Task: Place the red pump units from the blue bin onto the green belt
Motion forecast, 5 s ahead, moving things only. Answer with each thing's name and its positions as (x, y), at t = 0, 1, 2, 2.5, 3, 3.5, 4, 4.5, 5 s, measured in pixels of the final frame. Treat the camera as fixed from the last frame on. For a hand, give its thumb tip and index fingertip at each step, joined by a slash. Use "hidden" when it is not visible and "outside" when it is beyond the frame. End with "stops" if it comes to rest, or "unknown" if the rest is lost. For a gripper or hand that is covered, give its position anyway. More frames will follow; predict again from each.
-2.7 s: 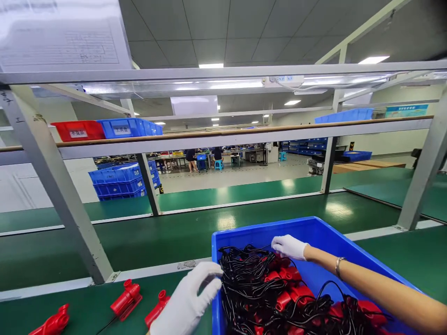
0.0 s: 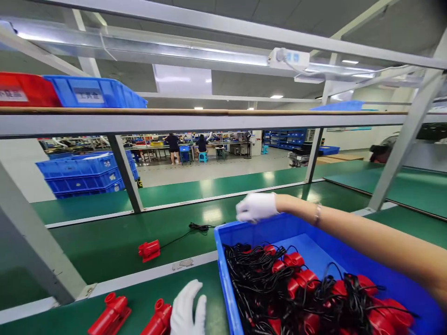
red pump with black cable: hidden hidden (240, 230) (221, 218) (226, 232) (234, 258) stops
red pump with black cable: hidden hidden hidden hidden hidden (306, 281) (322, 248) (317, 228) (281, 315)
left hand: (201, 297)/(199, 285) (253, 230)/(290, 246) (173, 291)/(169, 273) unknown
right hand: (239, 218)/(246, 223) (281, 216)/(299, 247) unknown

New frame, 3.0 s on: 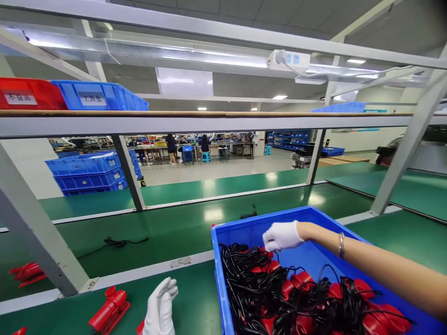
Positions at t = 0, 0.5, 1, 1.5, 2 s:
red pump with black cable: (219, 232) (223, 257) stops
red pump with black cable: hidden (303, 285) (317, 252) (303, 231) (264, 313)
left hand: (167, 292)/(167, 281) (186, 304)/(189, 281) unknown
right hand: (269, 247)/(273, 251) (303, 295)/(312, 285) (306, 237)/(321, 238) (327, 193)/(330, 227) (306, 285)/(324, 308)

